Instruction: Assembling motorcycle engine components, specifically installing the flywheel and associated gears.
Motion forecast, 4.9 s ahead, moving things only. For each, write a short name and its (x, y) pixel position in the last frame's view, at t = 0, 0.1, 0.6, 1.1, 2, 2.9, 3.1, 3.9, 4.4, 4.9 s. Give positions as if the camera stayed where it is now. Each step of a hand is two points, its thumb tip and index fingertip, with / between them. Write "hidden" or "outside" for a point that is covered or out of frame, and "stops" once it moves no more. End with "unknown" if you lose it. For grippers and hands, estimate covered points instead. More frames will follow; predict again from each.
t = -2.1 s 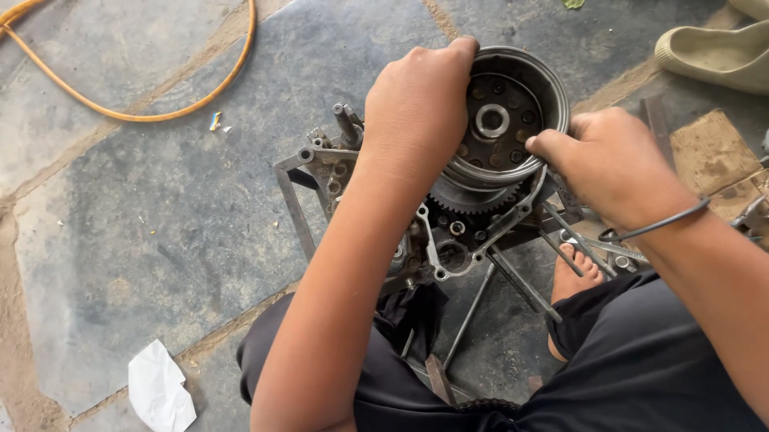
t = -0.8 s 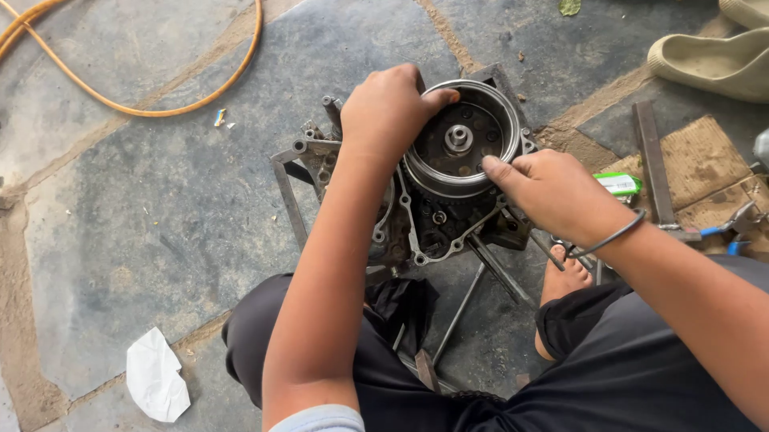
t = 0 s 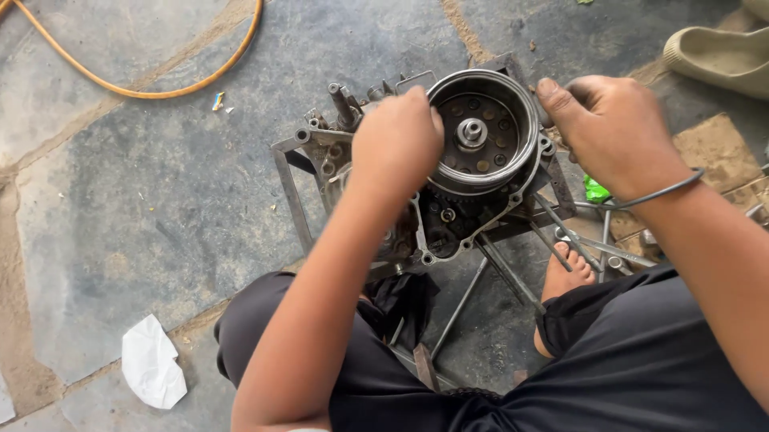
round steel flywheel: (476, 131) (477, 128) (486, 112) (485, 124) (480, 132) (463, 140) stops
small steel nut: hidden hidden hidden hidden (507, 108) hidden hidden hidden (469, 128) (470, 136)
left hand: (437, 111)/(418, 118) (444, 144)/(423, 158) (451, 74)/(427, 72) (444, 99)/(413, 109) (440, 103)/(424, 115) (432, 110)/(412, 126) stops
right hand: (544, 91)/(560, 118) (548, 88)/(565, 114) (528, 110)/(559, 130) (522, 119)/(548, 136) (522, 114)/(524, 79) (456, 152)/(476, 131) (445, 137)/(482, 121) (442, 136)/(485, 124) (450, 154)/(497, 121) (457, 152)/(481, 128)

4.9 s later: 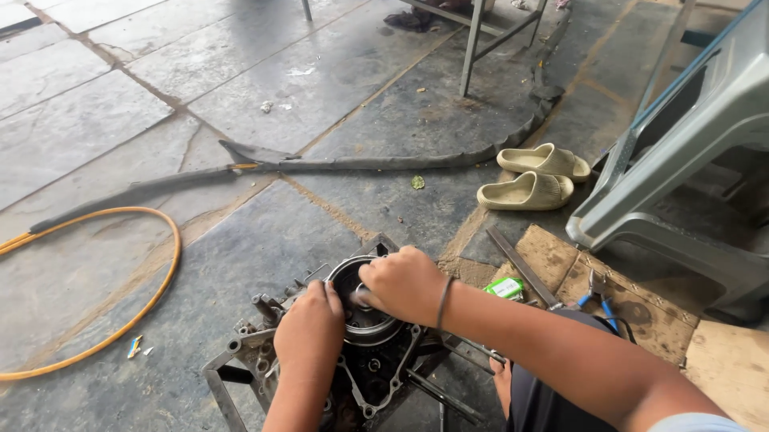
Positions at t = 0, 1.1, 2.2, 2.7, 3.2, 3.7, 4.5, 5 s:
left hand: (328, 286)/(322, 302) (327, 288)/(321, 303) (330, 288)/(325, 304) (328, 287)/(322, 299) (326, 286)/(320, 295) (328, 288)/(322, 301) (319, 286)/(308, 294) (306, 282)/(293, 286)

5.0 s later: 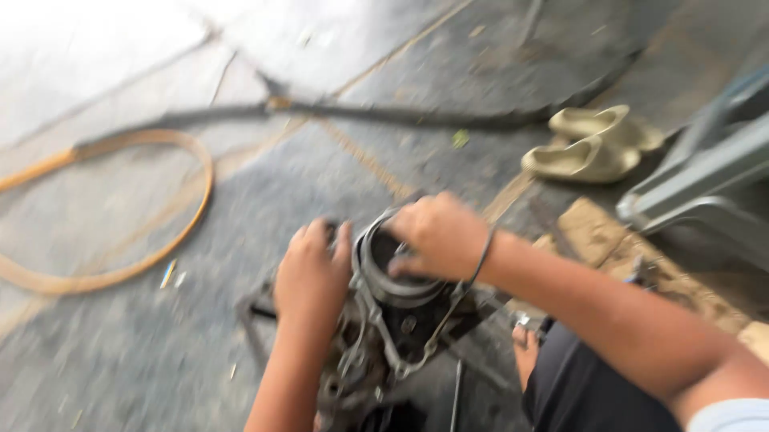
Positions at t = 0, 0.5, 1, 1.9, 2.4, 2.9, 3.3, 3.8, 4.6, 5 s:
left hand: (346, 228)/(330, 231) (329, 232)/(315, 235) (331, 238)/(316, 237) (339, 239)/(319, 236) (335, 240)/(317, 239) (352, 244)/(330, 244) (376, 244)/(371, 256) (382, 246)/(369, 259) (383, 236)/(368, 242) (380, 237)/(365, 241)
right hand: (400, 271)/(406, 241) (394, 260)/(413, 248) (397, 265)/(407, 244) (408, 266)/(413, 244) (398, 264)/(403, 244) (422, 269)/(427, 247) (407, 275)/(416, 254) (404, 265)/(423, 244) (400, 255)/(433, 251) (394, 249)/(427, 246)

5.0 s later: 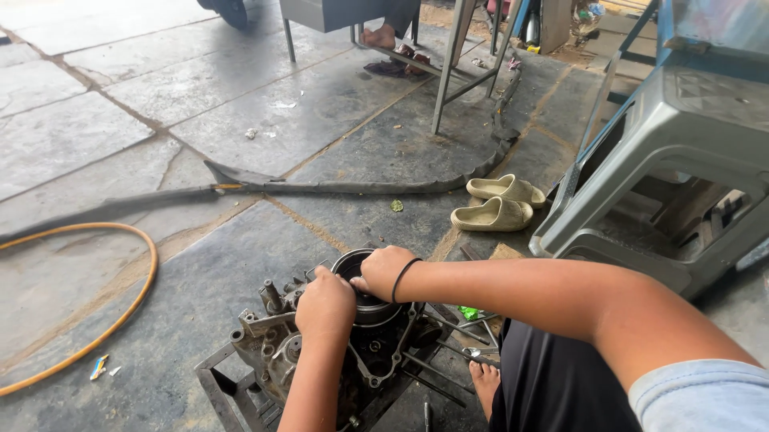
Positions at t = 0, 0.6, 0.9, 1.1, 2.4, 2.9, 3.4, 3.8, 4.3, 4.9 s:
round steel flywheel: (367, 288) (366, 283) (366, 280) (366, 280) (378, 263) (358, 285) (355, 288) (355, 285) (356, 287) (361, 292)
left hand: (338, 276)/(324, 283) (315, 263)/(354, 263) (353, 280)/(361, 278) (326, 286)/(302, 278) (382, 320)/(341, 250) (394, 323)/(328, 249) (341, 257)/(329, 257) (331, 283)/(321, 267) (329, 275)/(323, 265) (349, 286)/(349, 278)
right hand: (351, 285)/(379, 281) (346, 314)/(326, 256) (371, 262)/(371, 251) (389, 258)/(399, 243) (386, 325)/(378, 250) (401, 326)/(372, 244) (364, 284)/(378, 263) (359, 288)/(373, 271) (367, 291)/(362, 278) (356, 299)/(355, 255)

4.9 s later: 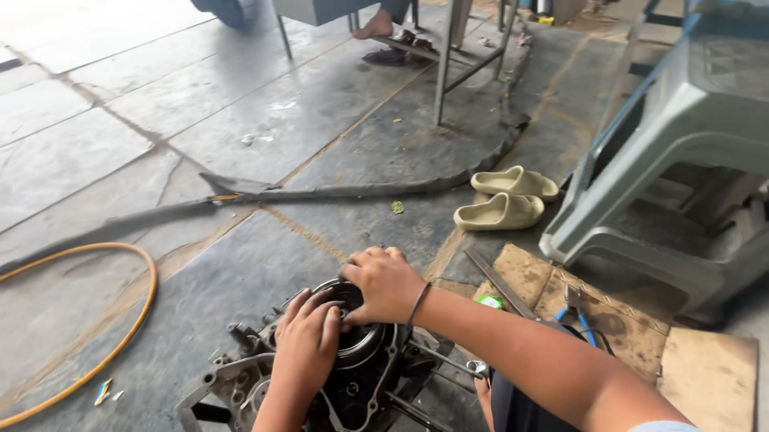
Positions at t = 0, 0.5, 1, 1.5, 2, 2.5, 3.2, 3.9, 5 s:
round steel flywheel: (345, 324) (345, 320) (345, 320) (346, 321) (342, 317) (340, 315) (323, 327) (333, 320) (341, 321)
small steel nut: hidden hidden hidden hidden hidden hidden (320, 327) (331, 316) hidden
left hand: (336, 312)/(337, 301) (335, 308)/(330, 297) (338, 312)/(335, 300) (340, 312)/(327, 303) (337, 309)/(321, 306) (333, 310)/(311, 293) (319, 305)/(294, 282) (316, 309)/(294, 286) (305, 303)/(287, 311)
right hand: (345, 325)/(344, 275) (338, 322)/(332, 265) (340, 320)/(328, 264) (342, 323)/(330, 277) (344, 321)/(335, 302) (342, 320)/(344, 302) (347, 330)/(344, 303) (333, 329)/(344, 300) (331, 334)/(342, 311)

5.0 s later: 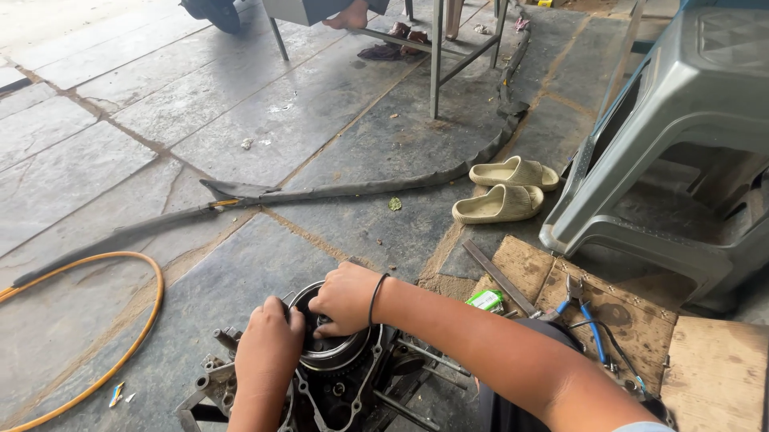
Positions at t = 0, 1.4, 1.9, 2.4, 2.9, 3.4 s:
round steel flywheel: (328, 325) (288, 349) stops
chrome ring spanner: hidden hidden (535, 351) (535, 351) (540, 367) (454, 219)
left hand: (294, 308)/(278, 318) (331, 378)/(299, 366) outside outside outside outside
right hand: (321, 339)/(333, 314) (355, 288)/(371, 277) unknown

